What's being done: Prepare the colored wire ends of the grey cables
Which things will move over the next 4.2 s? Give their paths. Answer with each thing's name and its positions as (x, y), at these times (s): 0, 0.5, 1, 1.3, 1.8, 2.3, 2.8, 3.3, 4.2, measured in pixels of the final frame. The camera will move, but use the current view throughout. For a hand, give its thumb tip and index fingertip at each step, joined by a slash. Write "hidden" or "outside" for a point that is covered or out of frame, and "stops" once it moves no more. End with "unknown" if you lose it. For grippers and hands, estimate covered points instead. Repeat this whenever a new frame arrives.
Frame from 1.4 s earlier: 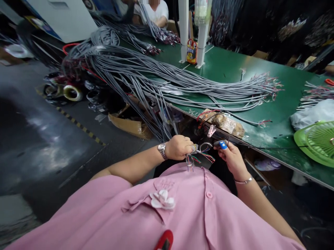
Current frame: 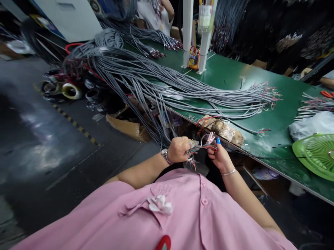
bunch of grey cables with colored wire ends: (194, 149) (200, 145) (202, 144) (201, 146) (200, 146) (202, 146) (200, 149) (202, 149) (193, 161)
left hand: (195, 150)/(195, 147) (201, 146)/(200, 145) (201, 145)/(200, 144) (200, 146)/(198, 146) (202, 146)/(201, 145) (202, 146)/(200, 146) (202, 150)/(197, 150) (203, 149)/(200, 149) (193, 164)/(191, 163)
right hand: (215, 139)/(212, 144) (212, 138)/(211, 143) (214, 135)/(210, 141) (215, 133)/(210, 139) (215, 134)/(211, 139) (213, 134)/(212, 140) (217, 133)/(212, 140) (216, 132)/(213, 140) (218, 142)/(212, 147)

